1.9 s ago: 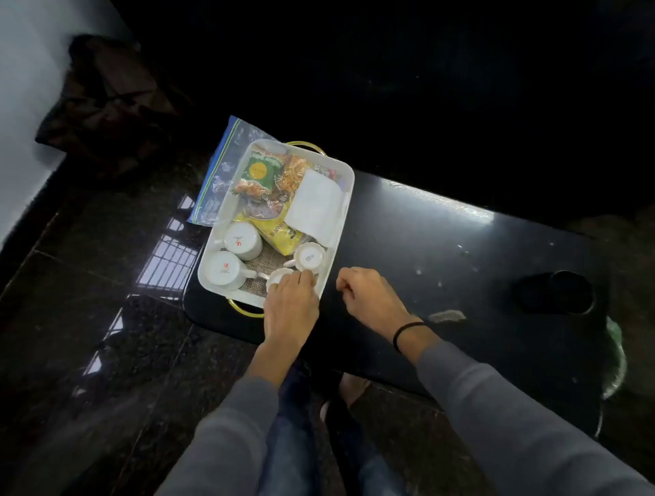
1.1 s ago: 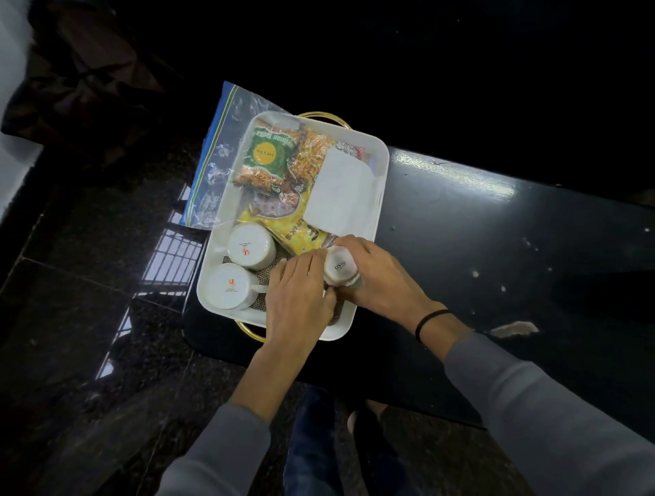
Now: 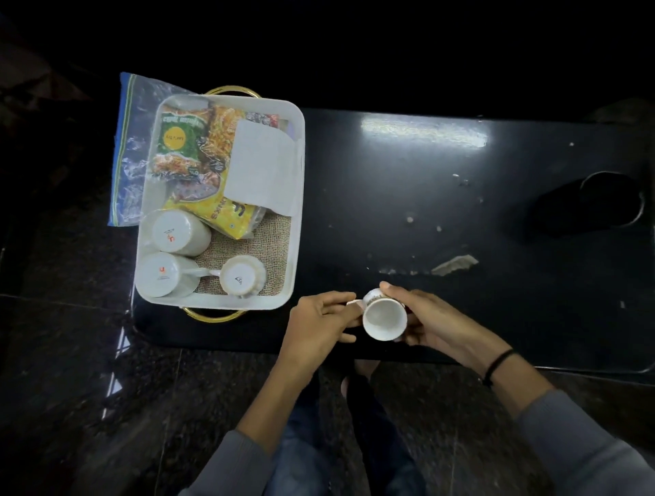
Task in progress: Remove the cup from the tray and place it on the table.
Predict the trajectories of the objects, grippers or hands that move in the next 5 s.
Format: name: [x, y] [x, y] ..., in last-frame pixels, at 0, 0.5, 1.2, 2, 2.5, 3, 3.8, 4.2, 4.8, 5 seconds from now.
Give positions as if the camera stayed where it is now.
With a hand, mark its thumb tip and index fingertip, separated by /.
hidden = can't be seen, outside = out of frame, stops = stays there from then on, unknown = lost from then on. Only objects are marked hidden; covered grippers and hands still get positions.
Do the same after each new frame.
small white patterned teacup: [243, 276] [243, 276] [243, 276] [257, 273] [332, 244] [463, 290] [458, 319] [448, 319] stops
white mug with red logo: [167, 276] [167, 276] [167, 276] [167, 276] [167, 276] [167, 276] [167, 276] [167, 276] [151, 271] [176, 273]
left hand: [361, 303]/[355, 295] [357, 300]/[349, 298] [322, 273]/[323, 276] [271, 284]/[255, 251] [342, 239]/[334, 222] [398, 288]/[396, 267] [395, 320]/[398, 282] [382, 297]/[382, 259] [205, 279]/[188, 250] [185, 294]/[142, 257]
right hand: [380, 282]/[373, 310] [389, 287]/[377, 313] [358, 254]/[367, 264] [265, 269]/[257, 257] [347, 219]/[335, 225] [437, 304]/[460, 265] [432, 339]/[464, 298] [413, 294]/[433, 270] [214, 267]/[217, 248] [187, 280]/[186, 262]

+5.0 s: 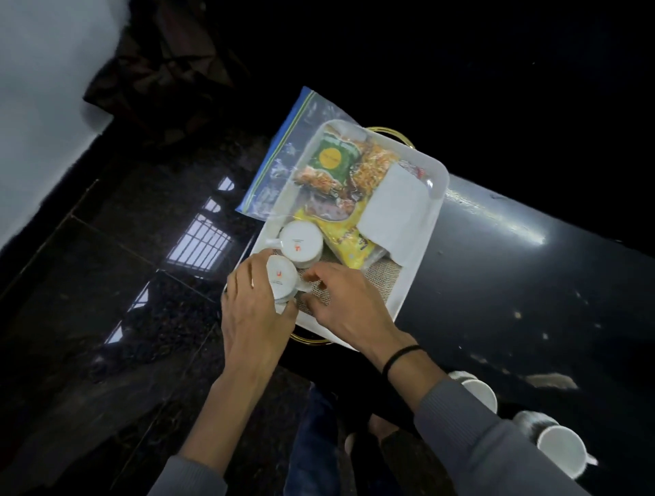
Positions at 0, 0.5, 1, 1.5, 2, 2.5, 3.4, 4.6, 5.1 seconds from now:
white mug with red logo: [280, 278] [288, 287] [396, 292] [506, 306] [498, 330] [492, 341] hidden [480, 343] [480, 343]
white mug with red logo: [301, 243] [301, 243] [301, 243] [301, 243] [301, 243] [301, 243] [301, 243] [336, 268] [526, 301]
left hand: [292, 306]/[272, 257] [308, 305]/[278, 260] [403, 303]/[374, 277] [495, 307]/[482, 289] [459, 326]/[462, 315] [455, 339]/[457, 327] [419, 300]/[429, 280] [364, 271]/[331, 253] [546, 299]/[532, 304]
right hand: [302, 295]/[304, 275] [319, 291]/[317, 292] [414, 294]/[415, 268] [510, 324]/[531, 286] [482, 341]/[510, 313] [478, 356]/[505, 325] [431, 316]/[443, 287] [355, 278]/[364, 253] [549, 311]/[521, 292]

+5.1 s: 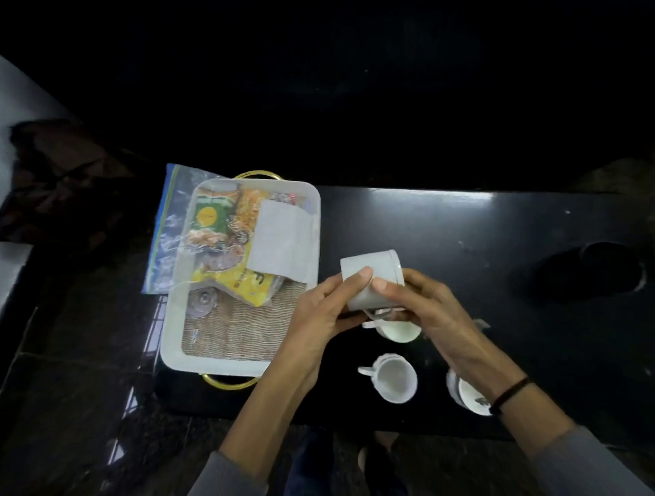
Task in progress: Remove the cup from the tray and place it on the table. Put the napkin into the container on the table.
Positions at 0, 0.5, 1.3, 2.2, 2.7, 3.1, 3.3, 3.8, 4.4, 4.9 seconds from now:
white mug with red logo: [372, 280] [497, 311] [472, 330] stops
white paper napkin: [281, 240] [281, 240] [281, 240] [281, 240] [281, 240] [280, 231] [284, 228] [318, 208] [475, 226] [619, 263]
left hand: [369, 275]/[375, 281] [451, 337]/[469, 301] [440, 355]/[463, 323] [361, 271]/[368, 257] [273, 248]/[242, 224] [281, 242]/[249, 230] [280, 235]/[267, 238] [311, 225]/[306, 221] [463, 200]/[446, 195] [601, 261]/[574, 240]
right hand: [379, 283]/[372, 273] [485, 325]/[503, 293] [457, 356]/[476, 314] [369, 284]/[371, 245] [273, 254]/[279, 225] [282, 257]/[281, 233] [283, 254]/[283, 229] [302, 243]/[318, 178] [492, 211]/[478, 205] [626, 275]/[595, 253]

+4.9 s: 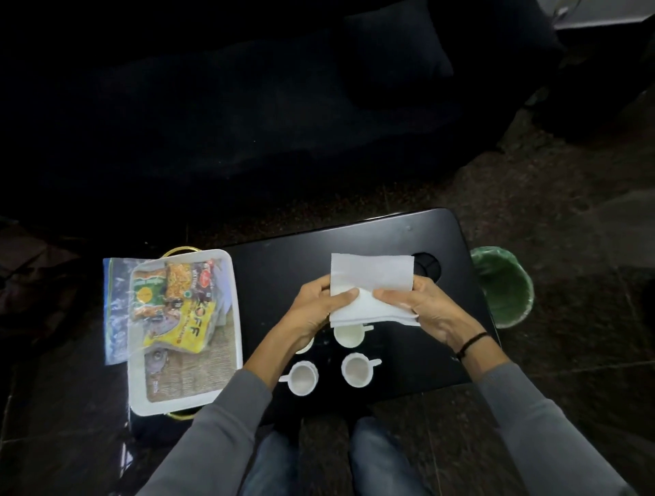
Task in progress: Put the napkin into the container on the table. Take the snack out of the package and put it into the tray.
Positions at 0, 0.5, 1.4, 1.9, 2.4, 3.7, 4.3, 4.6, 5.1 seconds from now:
white paper napkin: [372, 289] [441, 276] [419, 268] [421, 262] [430, 264] stops
clear zip bag with blue seal: [161, 307] [161, 307] [161, 307] [161, 307] [161, 307] [155, 303] [152, 307] [158, 326] [173, 305]
green snack packet: [147, 295] [147, 295] [147, 295] [147, 295] [147, 295] [147, 295] [129, 309] [136, 331] [137, 345]
brown and orange snack packet: [189, 280] [189, 280] [189, 280] [189, 280] [189, 280] [189, 280] [173, 283] [166, 295] [152, 322]
yellow soya chunks packet: [181, 326] [181, 326] [181, 326] [181, 326] [181, 326] [181, 326] [202, 340] [193, 340] [157, 327]
left hand: [359, 293]/[355, 278] [383, 280]/[383, 276] [390, 290]/[391, 286] [375, 293]/[377, 288] [272, 322]/[275, 317] [109, 328]/[107, 323] [130, 349]/[138, 350] [103, 337]/[62, 308] [80, 320]/[89, 318]
right hand: [376, 296]/[370, 282] [473, 276]/[453, 264] [439, 267]/[441, 263] [418, 273]/[430, 269] [282, 310]/[287, 304] [126, 328]/[131, 322] [132, 318]/[142, 315] [124, 312]/[120, 306] [42, 333]/[105, 352]

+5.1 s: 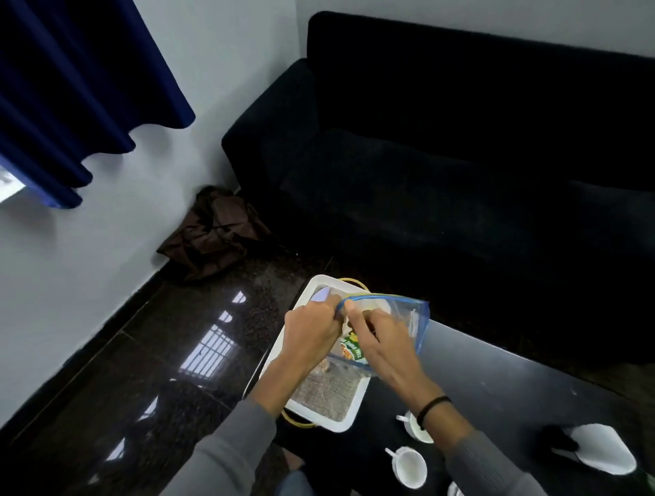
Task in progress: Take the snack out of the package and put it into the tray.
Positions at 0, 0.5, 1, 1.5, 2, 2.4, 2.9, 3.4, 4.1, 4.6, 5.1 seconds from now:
clear zip bag with blue seal: [381, 329] [377, 330] [367, 330] [363, 339] [327, 362] [306, 373] [319, 377] [324, 380] [344, 372] [346, 367] [322, 373]
green snack packet: [352, 344] [360, 333] [370, 322] [357, 324] [349, 334] [382, 340] [346, 306] [346, 297] stops
brown and orange snack packet: [342, 328] [336, 351] [336, 367] [328, 371] [300, 386] [277, 386] [283, 383] [287, 386] [315, 385] [354, 353] [403, 338]
yellow soya chunks packet: [348, 336] [346, 307] [333, 310] [321, 309] [294, 339] [284, 343] [305, 346] [310, 350] [324, 341] [315, 349] [295, 356]
left hand: [339, 303]/[336, 303] [317, 298]/[326, 323] [327, 338]/[330, 344] [310, 329]/[316, 331] [283, 347]/[282, 350] [271, 348]/[270, 352] [288, 340]/[288, 343] [290, 346]/[291, 349] [304, 346]/[305, 345] [297, 345]/[299, 352] [279, 349]/[274, 353]
right hand: [348, 302]/[352, 337] [382, 301]/[371, 320] [428, 287]/[400, 303] [377, 346]/[369, 349] [351, 334]/[353, 337] [374, 347]/[390, 329] [349, 318]/[355, 300] [374, 324]/[376, 317] [365, 393]/[365, 395] [367, 342]/[366, 348] [401, 336]/[404, 335]

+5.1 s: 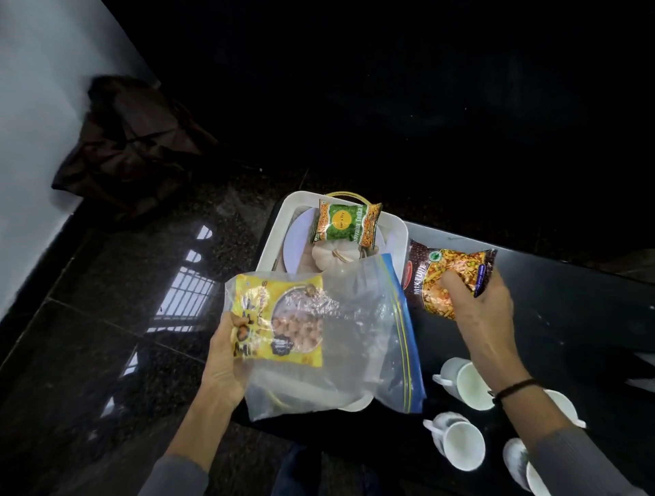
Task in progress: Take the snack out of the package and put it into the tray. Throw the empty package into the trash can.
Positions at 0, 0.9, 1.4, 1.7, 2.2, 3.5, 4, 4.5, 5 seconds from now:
clear zip bag with blue seal: [322, 337] [330, 349] [346, 349] [357, 368] [298, 305] [281, 322] [352, 323] [545, 427] outside
brown and orange snack packet: [448, 278] [345, 261] stops
yellow soya chunks packet: [278, 319] [278, 322] [296, 318] [319, 321] [375, 306] [324, 349] stops
left hand: [250, 317]/[243, 325] [255, 311]/[267, 311] [261, 296]/[284, 298] [278, 295]/[296, 301] [252, 291]/[261, 297] [241, 313]/[254, 310] [275, 303]/[291, 299] [495, 368]/[529, 341] outside
right hand: [443, 274]/[448, 272] [379, 290]/[377, 277] [343, 328]/[347, 317] [318, 332]/[330, 310] [386, 310]/[386, 307] [362, 300]/[361, 315] [450, 352]/[421, 297] [609, 460]/[620, 367] outside

